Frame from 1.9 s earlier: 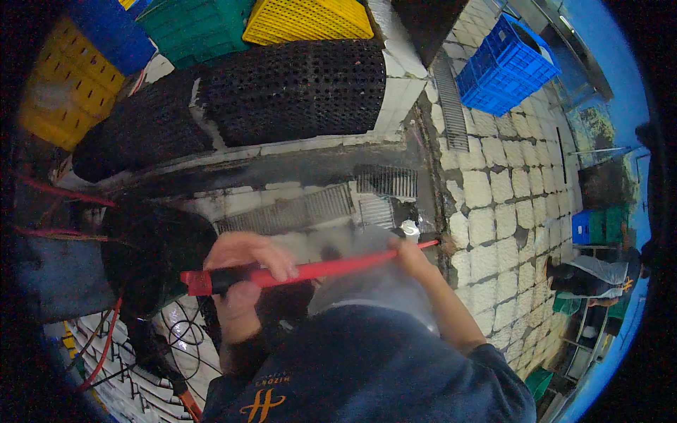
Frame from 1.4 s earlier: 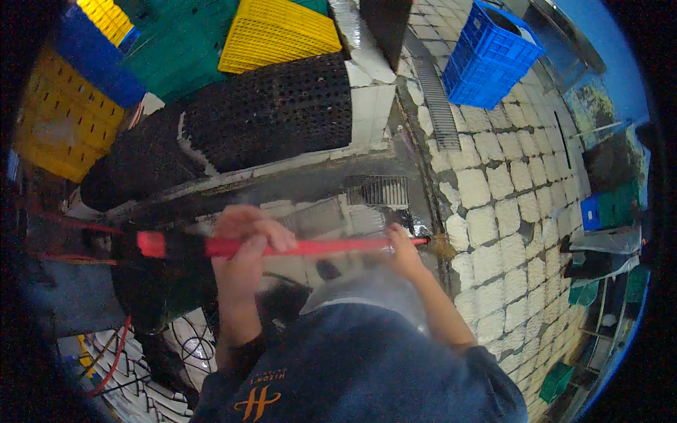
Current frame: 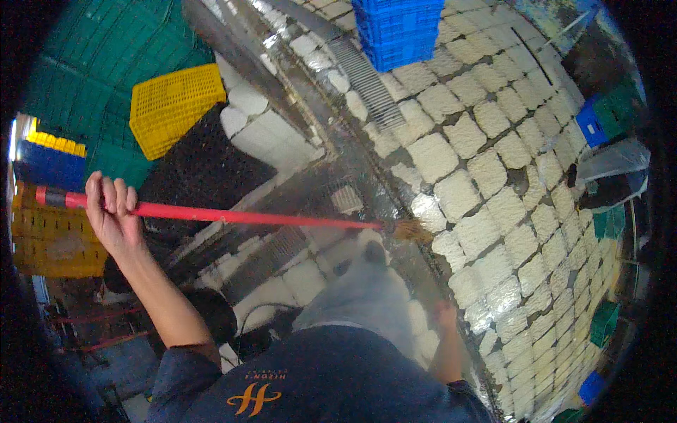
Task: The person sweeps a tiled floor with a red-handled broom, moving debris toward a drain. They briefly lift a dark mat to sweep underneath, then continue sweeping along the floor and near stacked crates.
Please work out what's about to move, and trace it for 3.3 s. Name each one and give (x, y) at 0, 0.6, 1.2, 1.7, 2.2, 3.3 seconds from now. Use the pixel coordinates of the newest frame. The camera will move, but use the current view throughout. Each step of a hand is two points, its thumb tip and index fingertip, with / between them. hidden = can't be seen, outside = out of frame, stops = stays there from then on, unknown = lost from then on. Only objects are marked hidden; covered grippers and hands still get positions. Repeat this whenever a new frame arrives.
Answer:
red-handled broom: (243, 218) (161, 221) (190, 198) (287, 100) (420, 145) (464, 239)
left hand: (89, 182)/(97, 170) (26, 224)/(24, 208) (50, 305)/(48, 303) (262, 62)/(267, 75) (519, 50)/(508, 52) unknown
right hand: (439, 302)/(438, 305) (378, 237)/(391, 211) (290, 165)/(294, 154) (297, 108)/(293, 106) (384, 161)/(383, 154) (400, 192)/(395, 189)

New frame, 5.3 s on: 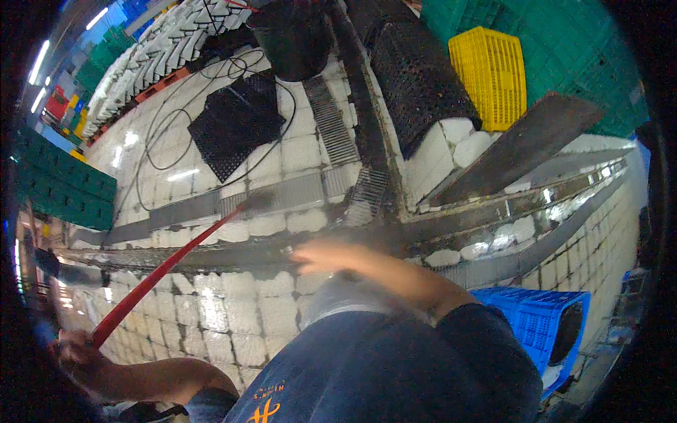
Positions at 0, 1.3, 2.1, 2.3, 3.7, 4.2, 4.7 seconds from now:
red-handled broom: (169, 264) (196, 257) (200, 345) (195, 340) hidden hidden (401, 146)
right hand: (303, 271)/(301, 258) (553, 61)/(564, 56) (563, 88)/(566, 82) (571, 101)/(573, 95) (547, 80)/(549, 80) (400, 147)/(412, 107) (374, 136)/(378, 134)

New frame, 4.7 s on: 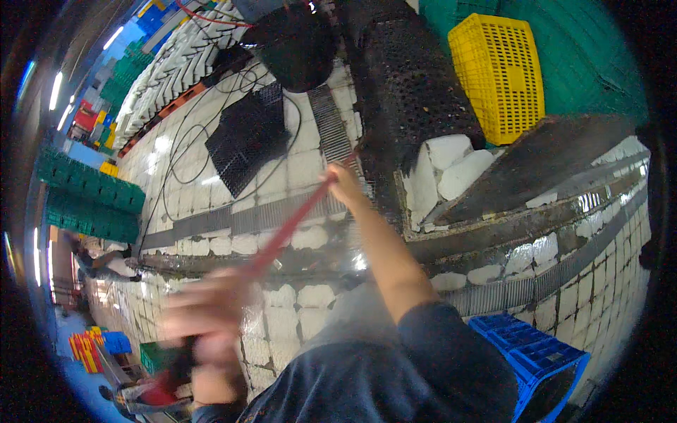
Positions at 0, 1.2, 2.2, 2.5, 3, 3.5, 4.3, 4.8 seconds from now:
red-handled broom: (291, 226) (280, 240) (229, 326) (212, 351) (286, 252) (320, 192) (251, 277) (236, 322)
right hand: (323, 179)/(329, 176) (318, 204)/(330, 209) (306, 291)/(312, 290) (281, 291)/(286, 291) (334, 224)/(344, 228) (343, 172)/(350, 175) (312, 256)/(315, 253) (302, 296)/(308, 294)

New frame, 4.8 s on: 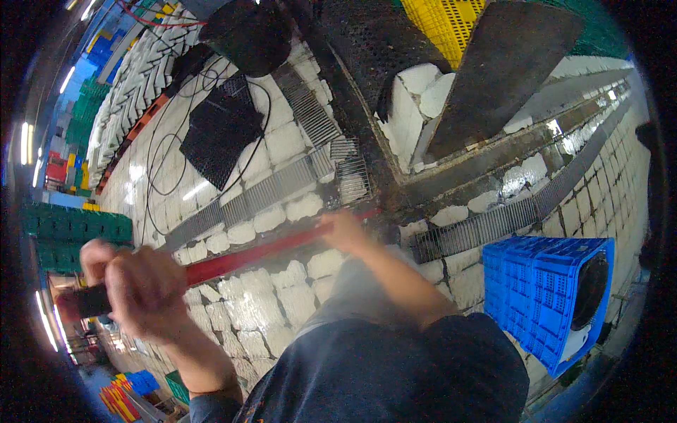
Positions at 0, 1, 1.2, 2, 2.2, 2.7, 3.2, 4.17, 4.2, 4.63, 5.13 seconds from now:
red-handled broom: (259, 253) (284, 314) (283, 325) (247, 336) (224, 349) (181, 402) (218, 361) (234, 366) (242, 361) (321, 298) (257, 328)
left hand: (111, 266)/(111, 262) outside unknown
right hand: (320, 231)/(324, 229) (302, 279)/(318, 276) (323, 277)/(337, 270) (285, 304)/(292, 301) (261, 314)/(265, 312) (243, 342)/(244, 334) (252, 315)/(259, 308) (293, 336)/(289, 328) (300, 334)/(298, 324) (367, 254)/(366, 252) (291, 299)/(285, 297)

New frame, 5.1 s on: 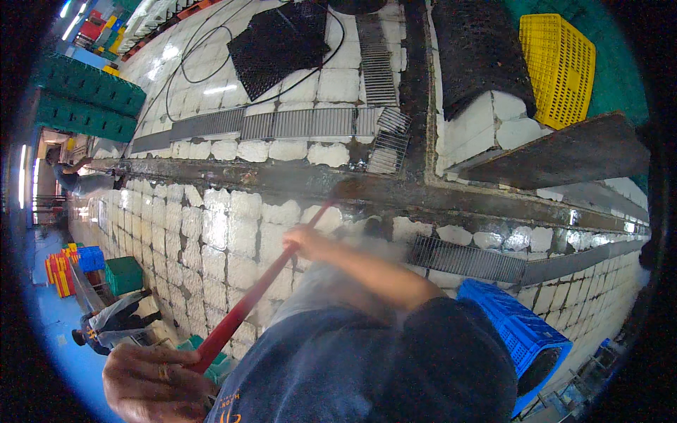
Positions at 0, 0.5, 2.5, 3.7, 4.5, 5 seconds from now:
red-handled broom: (264, 281) (222, 302) (306, 254) (328, 253) (165, 241) (140, 211)
right hand: (293, 249)/(288, 246) (260, 280)/(257, 272) (364, 194)/(367, 193) (366, 219)/(368, 213) (216, 214)/(214, 212) (183, 204)/(185, 186)

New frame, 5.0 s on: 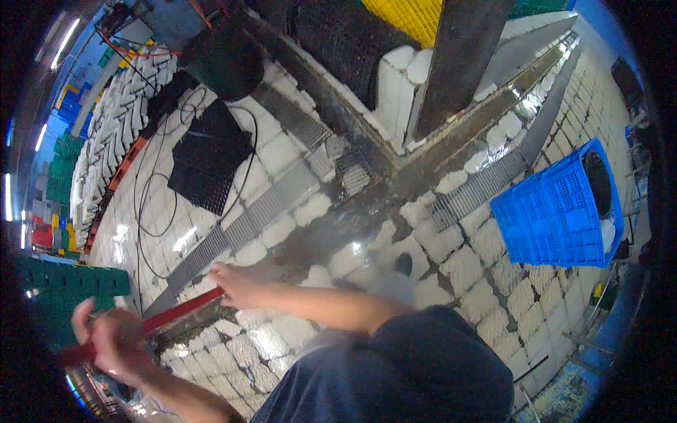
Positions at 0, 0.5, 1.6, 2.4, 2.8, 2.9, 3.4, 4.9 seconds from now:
red-handled broom: (190, 307) (203, 286) (489, 227) (546, 247) (576, 248) (583, 246) (589, 222) (610, 124)
left hand: (102, 315)/(95, 296) (218, 267)/(215, 264) (477, 250)/(475, 251) (539, 267)/(538, 266) (567, 277)/(566, 277) (574, 275)/(573, 277) (587, 243)/(586, 245) (614, 135)/(612, 137)
right hand: (227, 296)/(219, 278) (482, 269)/(484, 268) (494, 366)/(493, 367) (497, 402)/(496, 403) (557, 358)/(556, 358) (583, 332)/(581, 334) (603, 297)/(601, 300) (630, 190)/(630, 192)

